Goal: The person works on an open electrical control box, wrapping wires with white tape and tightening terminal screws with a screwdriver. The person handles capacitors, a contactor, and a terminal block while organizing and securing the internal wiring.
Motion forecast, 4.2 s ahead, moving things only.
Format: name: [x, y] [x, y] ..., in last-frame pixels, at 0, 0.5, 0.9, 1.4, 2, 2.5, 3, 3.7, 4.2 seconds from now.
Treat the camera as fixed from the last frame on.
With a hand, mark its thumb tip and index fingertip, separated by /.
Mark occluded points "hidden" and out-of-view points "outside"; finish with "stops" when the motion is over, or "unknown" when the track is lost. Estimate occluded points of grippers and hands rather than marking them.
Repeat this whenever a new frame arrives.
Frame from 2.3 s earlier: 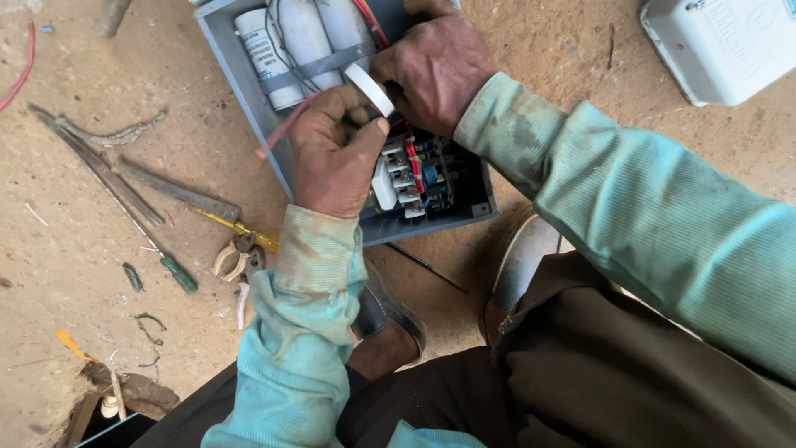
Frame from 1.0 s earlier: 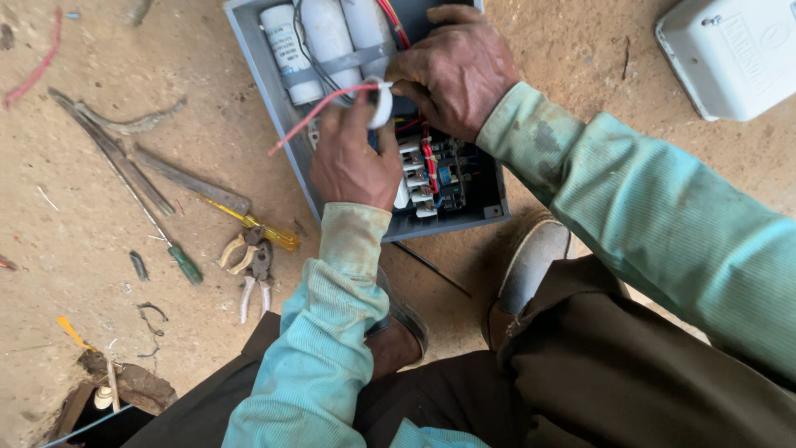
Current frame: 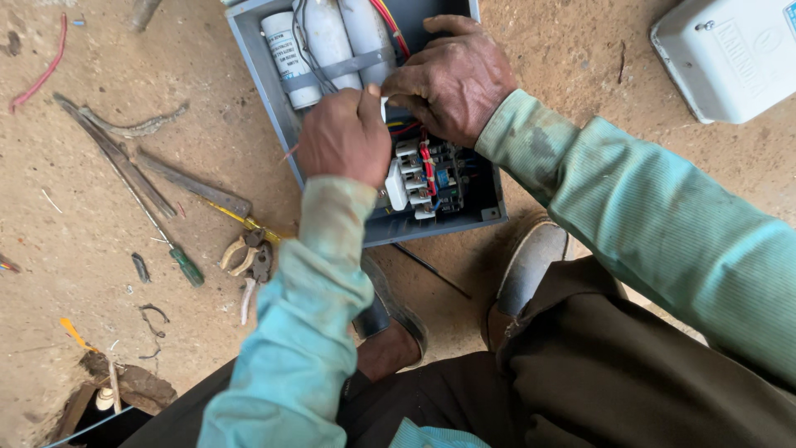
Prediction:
white tape roll: [383, 107] [357, 82] [377, 126] [373, 134] [372, 138] [525, 264] [211, 202] [160, 183] [160, 183]
pink wire with taped joint: [292, 152] [322, 115] [331, 116] [338, 114] [333, 116] [324, 114] [339, 134] [379, 129] [370, 123]
left hand: [372, 86]/[369, 109] [357, 123]/[350, 101] [377, 110]/[379, 93] [380, 113]/[383, 104] [385, 115]/[387, 111] [521, 205]/[508, 207] [224, 196]/[223, 180] [362, 147]/[365, 145] [354, 138]/[358, 139]
right hand: [398, 102]/[386, 85] [393, 95]/[390, 82] [392, 99]/[390, 83] [391, 107]/[379, 89] [390, 111]/[382, 97] [380, 101]/[381, 89] [399, 128]/[374, 95] [399, 117]/[391, 110] [378, 127]/[385, 103]

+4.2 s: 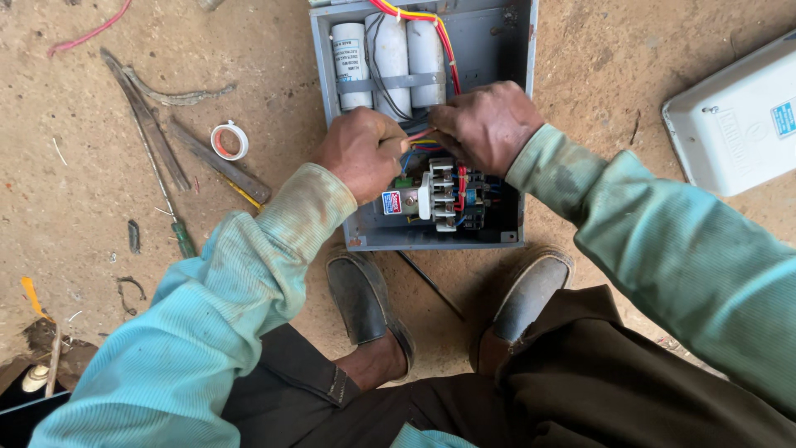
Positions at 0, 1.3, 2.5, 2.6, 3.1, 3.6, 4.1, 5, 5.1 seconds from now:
grey electrical control box: [425, 124] [430, 136] [483, 178] [489, 183] stops
pink wire with taped joint: [418, 136] [404, 177] [462, 93] [469, 83] [473, 201] [473, 201] [473, 201] [540, 166] [536, 162]
left hand: [406, 143]/[405, 147] [337, 160]/[329, 163] [475, 134]/[468, 133] [470, 65]/[468, 84] [430, 125]/[443, 112] [463, 146]/[455, 131] [455, 136]/[447, 136] [454, 134]/[464, 100] [461, 135]/[467, 100]
right hand: [428, 139]/[438, 120] [531, 222]/[551, 154] [563, 305]/[554, 229] [556, 298]/[550, 224] [546, 270]/[545, 212] [543, 258]/[543, 188] [548, 218]/[533, 166] [556, 196]/[545, 169] [548, 199]/[536, 171]

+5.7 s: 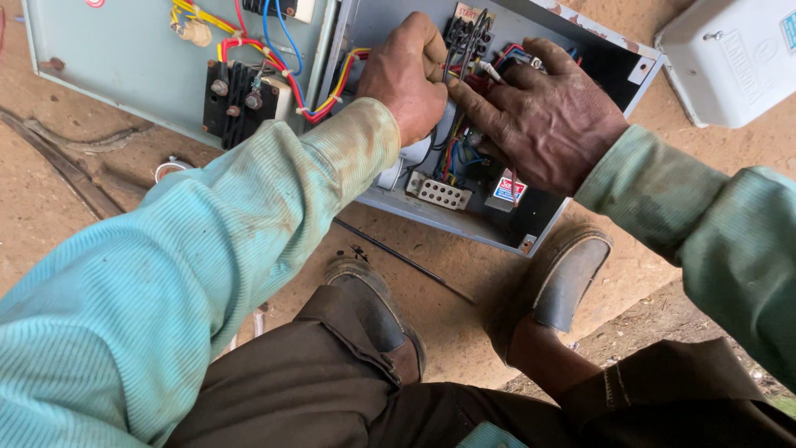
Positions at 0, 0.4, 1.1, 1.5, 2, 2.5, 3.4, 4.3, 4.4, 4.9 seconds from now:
pink wire with taped joint: [498, 77] [498, 77] [498, 77] [498, 77] [498, 77] [498, 77] [508, 117] [487, 124] [480, 146] [463, 147]
black capacitor wire: [450, 62] [444, 83] [446, 94] [448, 100] [450, 93] [442, 99] hidden [395, 86] [408, 85] [430, 90]
left hand: [442, 84]/[435, 60] [446, 91]/[436, 71] [477, 77]/[459, 76] [466, 53]/[448, 64] [469, 54]/[453, 60] [463, 53]/[452, 68] [380, 81]/[393, 74] [375, 77]/[356, 80] [387, 73]/[366, 78] [418, 83]/[395, 85]
right hand: [476, 139]/[442, 73] [486, 149]/[467, 100] [477, 168]/[463, 118] [492, 226]/[464, 197] [461, 258]/[441, 214] [474, 261]/[447, 229] [534, 207]/[487, 168] [498, 195]/[490, 171] [478, 174]/[470, 147] [410, 106]/[416, 93]

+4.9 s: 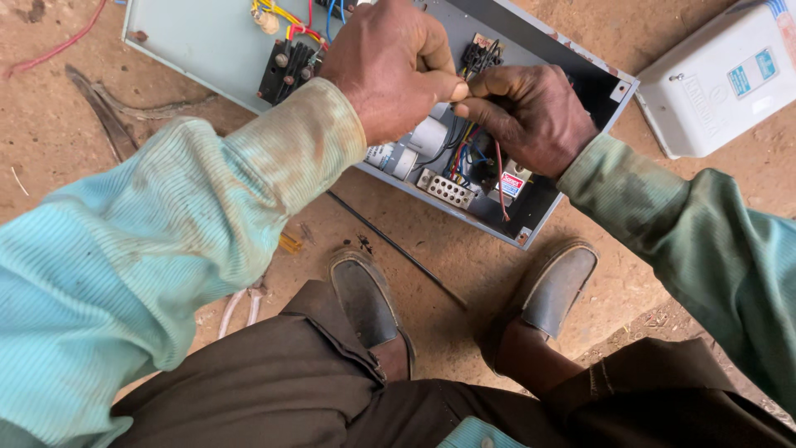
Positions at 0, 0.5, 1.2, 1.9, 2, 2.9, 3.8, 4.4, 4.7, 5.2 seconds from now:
yellow screwdriver: [289, 241] [289, 241] [289, 241] [274, 225] [268, 222] [555, 201] [615, 121] [627, 119] [583, 143] [570, 134]
black capacitor wire: [463, 97] [453, 79] [408, 81] [408, 132] [408, 132] hidden hidden hidden hidden hidden
left hand: [458, 85]/[436, 84] [424, 56]/[424, 34] [233, 179]/[234, 160] [320, 261]/[321, 254] [317, 251]/[317, 240] [474, 210]/[448, 200] [480, 209]/[487, 207] [475, 205]/[487, 210] [482, 201]/[488, 207] [498, 180]/[495, 198]
right hand: [447, 104]/[453, 95] [444, 102]/[451, 110] [411, 80]/[415, 74] [553, 195]/[538, 169] [551, 204]/[530, 176] [560, 223]/[544, 173] [705, 58]/[655, 69] [724, 71]/[677, 82] [654, 111]/[621, 112] [626, 100]/[593, 101]

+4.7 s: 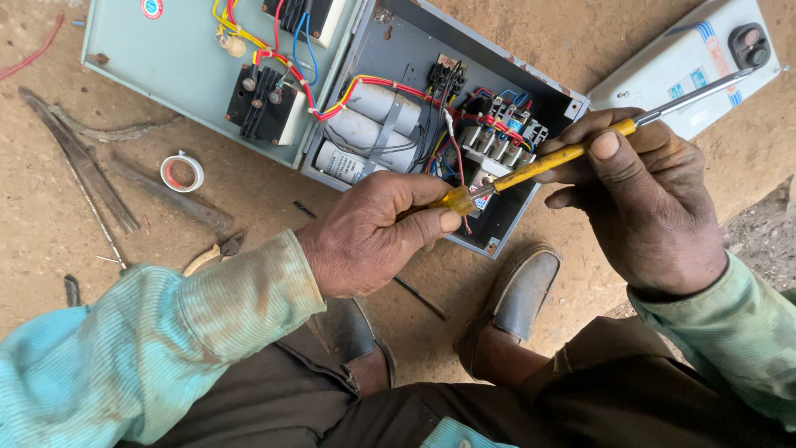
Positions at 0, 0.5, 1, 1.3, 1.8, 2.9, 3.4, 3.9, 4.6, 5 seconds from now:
yellow screwdriver: [547, 163] [536, 156] [545, 152] [548, 147] [596, 186] [496, 184] [674, 212] [570, 230] [462, 247] [353, 240]
left hand: [457, 222]/[462, 226] [472, 201]/[469, 217] [480, 193]/[473, 190] [468, 193]/[470, 184] [528, 215]/[523, 230] [460, 186]/[465, 162] [663, 249]/[713, 200] [662, 186]/[701, 177] [452, 265]/[442, 254] [310, 276]/[300, 259]
right hand: [610, 138]/[581, 138] [586, 128]/[557, 128] [590, 135]/[554, 131] [682, 124]/[653, 87] [764, 153]/outside [575, 233]/[576, 221] [484, 344]/[476, 325] [481, 346]/[476, 316] [498, 258]/[494, 235] [445, 277]/[437, 240]

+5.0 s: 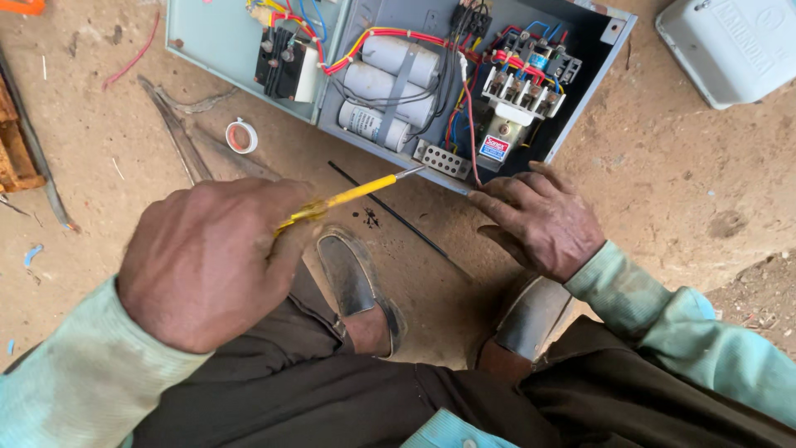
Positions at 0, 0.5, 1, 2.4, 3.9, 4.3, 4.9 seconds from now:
grey electrical control box: [466, 77] [476, 96] [476, 114] [470, 126] [464, 126] [457, 117] [468, 123]
yellow screwdriver: [348, 195] [354, 170] [347, 184] [370, 177] [433, 172] [442, 172] hidden
left hand: [302, 231]/[297, 215] [301, 215]/[308, 180] [288, 231]/[299, 201] [315, 222]/[330, 194] [409, 219]/[402, 207] [413, 213]/[406, 202] [425, 219]/[420, 192]
right hand: [487, 233]/[478, 192] [497, 229]/[501, 213] [515, 241]/[506, 229] [506, 262]/[510, 238] [490, 241]/[492, 228] [500, 235]/[491, 221] [505, 237]/[500, 222]

